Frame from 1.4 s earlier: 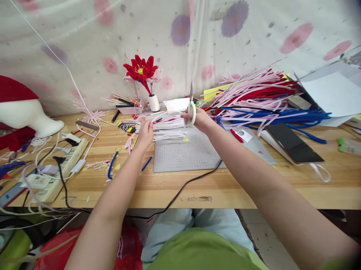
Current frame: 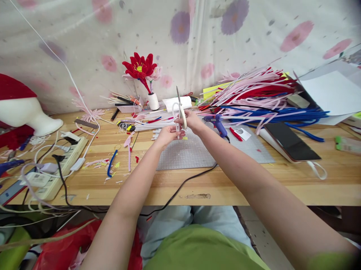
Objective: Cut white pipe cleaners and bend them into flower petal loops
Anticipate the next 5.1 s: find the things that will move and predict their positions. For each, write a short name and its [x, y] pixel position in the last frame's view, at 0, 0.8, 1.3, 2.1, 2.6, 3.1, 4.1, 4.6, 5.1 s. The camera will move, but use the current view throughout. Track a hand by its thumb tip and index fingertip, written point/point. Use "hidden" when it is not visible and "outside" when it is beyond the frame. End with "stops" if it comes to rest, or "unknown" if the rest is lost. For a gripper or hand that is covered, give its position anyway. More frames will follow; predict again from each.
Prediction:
white-handled scissors: [181, 109] [185, 111] [179, 129] [179, 122] [179, 121] [185, 125] [195, 118] [182, 105] [191, 103]
white pipe cleaner: [176, 117] [176, 126] [171, 127] [166, 130] [166, 129] [157, 122] hidden hidden hidden
left hand: [183, 133]/[183, 129] [179, 141]/[178, 133] unknown
right hand: [173, 122]/[180, 117] [174, 117]/[182, 116] [181, 115]/[176, 138] [181, 113]/[172, 129] [184, 111]/[176, 129] [185, 114]/[184, 134] [189, 125]/[196, 126] [183, 119]/[186, 111] [182, 115]/[187, 112]

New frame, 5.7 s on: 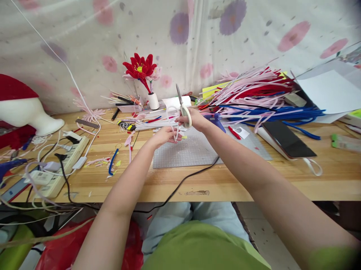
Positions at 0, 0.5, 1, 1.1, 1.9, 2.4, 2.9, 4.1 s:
white-handled scissors: [182, 107] [180, 111] [185, 112] [185, 112] [187, 111] [187, 112] [174, 127] [182, 122]
white pipe cleaner: [173, 120] [175, 126] [180, 135] [181, 136] [178, 133] [162, 126] [158, 120] [167, 127]
left hand: [180, 132]/[180, 134] [182, 143]/[182, 137] [181, 152]/[184, 147] [180, 151]/[183, 146] [179, 149]/[183, 143] [165, 142]/[164, 135] [155, 137]/[155, 131] [155, 136]/[158, 134]
right hand: [175, 121]/[180, 117] [174, 124]/[176, 121] [181, 122]/[180, 119] [181, 122]/[180, 119] [179, 117]/[181, 116] [183, 110]/[181, 119] [179, 116]/[172, 138] [185, 110]/[179, 128]

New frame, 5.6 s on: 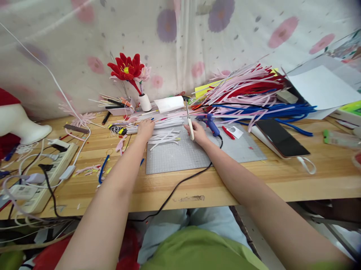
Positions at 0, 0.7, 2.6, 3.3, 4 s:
white-handled scissors: [190, 122] [189, 117] [170, 113] [182, 113] [170, 125]
white pipe cleaner: hidden [154, 114] [167, 126] [164, 127] [158, 129]
left hand: [152, 125]/[153, 126] [147, 120]/[147, 119] [169, 137]/[172, 139] [154, 133]/[159, 137] [149, 136]/[153, 137]
right hand: [183, 125]/[188, 129] [182, 124]/[184, 121] [166, 126]/[168, 123] [172, 115]/[176, 116] [174, 115]/[164, 133]

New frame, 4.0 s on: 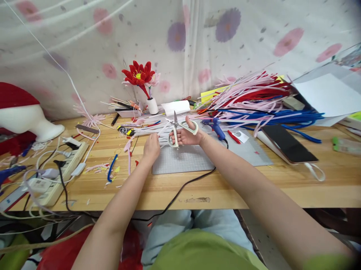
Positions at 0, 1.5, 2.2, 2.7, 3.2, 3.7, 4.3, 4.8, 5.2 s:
white-handled scissors: [178, 127] [195, 119] [198, 124] [199, 110] [181, 106] [178, 112] [180, 113] [189, 116] [187, 118]
white pipe cleaner: hidden hidden hidden [161, 103] [172, 116] [169, 122] [173, 126] [176, 131] [159, 129]
left hand: [157, 137]/[160, 138] [161, 139]/[162, 138] [156, 128]/[159, 127] [150, 115]/[151, 118] [163, 122]/[164, 118] [172, 128]/[175, 129] [173, 131]/[176, 136] [174, 139]/[176, 144] [155, 137]/[158, 141]
right hand: [182, 118]/[172, 134] [198, 112]/[191, 127] [197, 121]/[194, 129] [187, 117]/[193, 117] [180, 117]/[186, 111] [170, 123]/[174, 121] [174, 122]/[177, 120] [179, 119]/[182, 118] [186, 111]/[183, 124]

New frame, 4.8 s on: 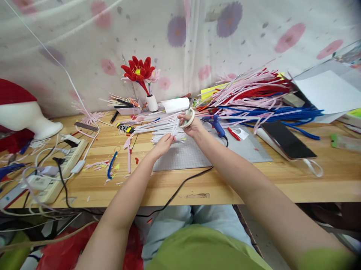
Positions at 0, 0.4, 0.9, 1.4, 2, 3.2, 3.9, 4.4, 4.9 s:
white-handled scissors: [189, 113] [187, 115] [175, 128] [177, 124] [192, 121] [198, 122] [183, 109] [184, 107] [180, 111]
white pipe cleaner: [175, 128] [159, 127] [162, 132] [167, 130] [162, 121] hidden hidden hidden hidden
white pipe cleaner: hidden hidden hidden hidden hidden hidden [171, 114] [170, 118] [174, 125]
left hand: [174, 136]/[176, 141] [155, 135]/[158, 138] [156, 135]/[158, 136] [159, 140]/[162, 140] [155, 130]/[157, 130] [155, 122]/[157, 120] [162, 122]/[162, 119] [173, 127]/[176, 129] [175, 129]/[178, 130]
right hand: [178, 116]/[182, 114] [186, 108]/[183, 121] [181, 116]/[173, 134] [182, 114]/[174, 130] [196, 110]/[188, 128] [192, 127]/[195, 131] [180, 120]/[185, 115] [174, 119]/[178, 115] [173, 123]/[177, 119]

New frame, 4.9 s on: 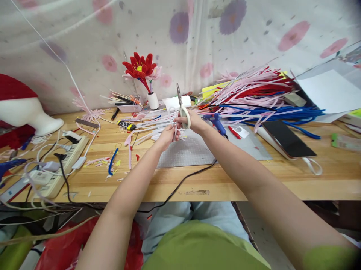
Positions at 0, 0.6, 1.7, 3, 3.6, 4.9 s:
white-handled scissors: [182, 108] [189, 112] [179, 123] [196, 118] [193, 118] [195, 122]
white pipe cleaner: [175, 122] [173, 126] [169, 128] hidden hidden hidden
bunch of cut white pipe cleaners: [164, 133] [164, 133] [164, 133] [164, 133] [164, 133] [175, 115]
left hand: [176, 127]/[179, 128] [161, 132]/[165, 135] [161, 136]/[163, 136] [157, 131]/[156, 130] [152, 124]/[153, 122] [169, 122]/[165, 117]
right hand: [174, 120]/[178, 116] [184, 110]/[184, 117] [183, 112]/[173, 129] [193, 118]/[193, 125] [187, 121]/[190, 124] [190, 124]/[193, 128]

